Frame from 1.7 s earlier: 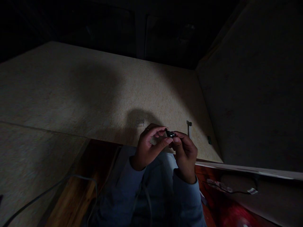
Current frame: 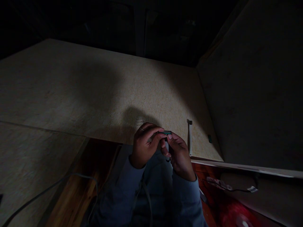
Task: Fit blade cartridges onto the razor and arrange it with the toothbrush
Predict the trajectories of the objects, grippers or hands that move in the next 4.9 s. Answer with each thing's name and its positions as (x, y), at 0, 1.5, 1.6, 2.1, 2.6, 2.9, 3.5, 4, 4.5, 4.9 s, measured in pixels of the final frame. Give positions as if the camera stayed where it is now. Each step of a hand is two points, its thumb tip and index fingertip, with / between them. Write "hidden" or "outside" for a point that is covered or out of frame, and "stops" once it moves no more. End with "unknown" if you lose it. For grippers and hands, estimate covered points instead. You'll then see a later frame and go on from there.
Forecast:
razor handle: (167, 149) (178, 189) (182, 202) hidden (192, 171) (182, 154) (185, 140) (214, 138) (208, 135) (206, 139)
blade cartridge: (166, 132) (165, 135) (165, 136) (166, 140) (165, 138) (162, 134) (170, 132) (203, 131) (199, 128) (199, 128)
left hand: (163, 132)/(165, 132) (161, 136)/(163, 137) (162, 139)/(162, 139) (164, 143)/(164, 142) (165, 141)/(166, 137) (163, 139)/(166, 134) (163, 138)/(166, 134) (162, 139)/(165, 137) stops
right hand: (168, 134)/(164, 143) (170, 147)/(163, 148) (171, 149)/(164, 149) (178, 153)/(171, 148) (175, 149)/(171, 144) (170, 147)/(170, 143) (178, 144)/(177, 143) (207, 140)/(205, 141) (205, 135)/(203, 133) (189, 141)/(186, 141)

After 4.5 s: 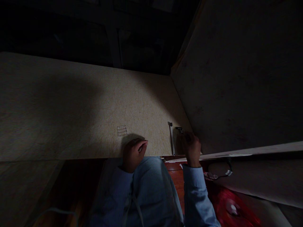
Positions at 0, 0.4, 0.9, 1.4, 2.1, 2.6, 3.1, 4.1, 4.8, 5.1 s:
clear plastic cartridge case: (122, 131) (122, 131) (122, 131) (121, 133) (140, 133) (179, 126) hidden hidden hidden hidden
left hand: (146, 143)/(149, 143) (146, 144)/(149, 144) (146, 144)/(149, 144) (126, 138)/(123, 126) (142, 137)/(140, 124) (145, 138)/(144, 129) (142, 137)/(144, 133) (139, 138)/(144, 136) (137, 140)/(143, 139) (137, 140)/(143, 138)
right hand: (184, 134)/(183, 133) (172, 142)/(170, 143) (174, 141)/(172, 140) (174, 139)/(174, 139) (141, 141)/(146, 130) (173, 128)/(177, 125) (187, 131)/(187, 133) (144, 142)/(139, 141) stops

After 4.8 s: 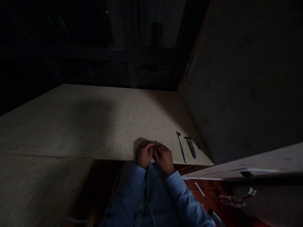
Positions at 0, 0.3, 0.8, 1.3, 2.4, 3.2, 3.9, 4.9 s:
right hand: (155, 149)/(151, 148) (155, 149)/(152, 148) (155, 149)/(151, 148) (154, 149)/(151, 148) (154, 149)/(153, 148) (155, 149)/(154, 149) (155, 151)/(151, 150) (194, 143)/(193, 140)

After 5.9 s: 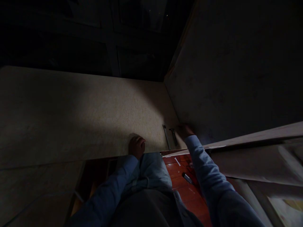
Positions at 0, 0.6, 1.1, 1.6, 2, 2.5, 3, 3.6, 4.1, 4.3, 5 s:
razor handle: (174, 138) (174, 138) (174, 138) (174, 138) (174, 138) (174, 138) (174, 138) (173, 137) (162, 139) (152, 142) (130, 146)
blade cartridge: (172, 129) (172, 129) (172, 129) (172, 129) (172, 129) (172, 129) (172, 129) (170, 131) (161, 132) (152, 134) (132, 135)
left hand: (142, 142)/(145, 142) (142, 142)/(145, 142) (143, 142)/(145, 142) (142, 142)/(145, 142) (142, 142)/(145, 142) (142, 142)/(145, 143) (141, 143)/(145, 143) (142, 144)/(146, 144) (143, 142)/(145, 142) (142, 139)/(144, 139) (130, 137)/(135, 139)

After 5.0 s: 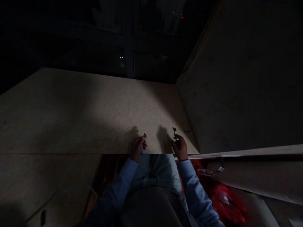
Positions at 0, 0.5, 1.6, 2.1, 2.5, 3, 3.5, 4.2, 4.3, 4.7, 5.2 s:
razor handle: (143, 145) (131, 133) (134, 134) stops
blade cartridge: (145, 135) (134, 130) (136, 130) (136, 130) (137, 129) (137, 129) (137, 130) (136, 127) stops
blade cartridge: (187, 131) hidden (147, 135) stops
clear plastic cartridge case: (187, 131) hidden (147, 135) stops
white toothbrush: (176, 136) (176, 136) (176, 136) (176, 136) (177, 139) (156, 136) (151, 133) stops
left hand: (143, 136)/(146, 139) (135, 132)/(135, 134) (136, 133)/(136, 132) (135, 132)/(136, 130) (135, 132)/(135, 132) (134, 134)/(136, 133) (138, 135)/(137, 132) (129, 133)/(131, 133) (130, 133)/(132, 134) (132, 134)/(133, 134) (134, 133)/(133, 131)
right hand: (172, 140)/(173, 136) (184, 136)/(185, 134) (143, 138)/(148, 133) (145, 141)/(146, 132) (177, 140)/(177, 137) (157, 139)/(157, 140) (153, 137)/(151, 135) (158, 140)/(155, 139) (163, 141)/(159, 139) (168, 142)/(166, 141) (167, 143)/(164, 141)

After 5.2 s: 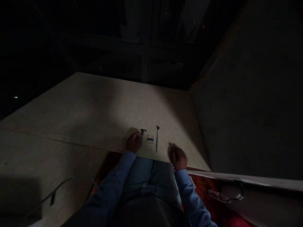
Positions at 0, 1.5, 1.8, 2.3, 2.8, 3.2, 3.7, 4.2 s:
razor handle: (142, 137) (150, 163) (153, 161) (156, 153) (153, 157) (148, 154) (142, 150) (140, 147)
blade cartridge: (143, 130) (158, 154) (161, 151) (163, 149) (166, 151) (158, 153) (154, 148) (152, 144)
left hand: (140, 136)/(140, 134) (154, 154)/(153, 161) (158, 152)/(156, 159) (160, 151)/(157, 157) (153, 154)/(150, 165) (147, 152)/(148, 158) (142, 151)/(143, 152) (140, 148)/(143, 149)
right hand: (173, 151)/(171, 148) (158, 160)/(156, 149) (162, 158)/(158, 145) (164, 157)/(159, 143) (164, 158)/(161, 144) (157, 163)/(156, 147) (152, 157)/(152, 143) (149, 151)/(152, 139)

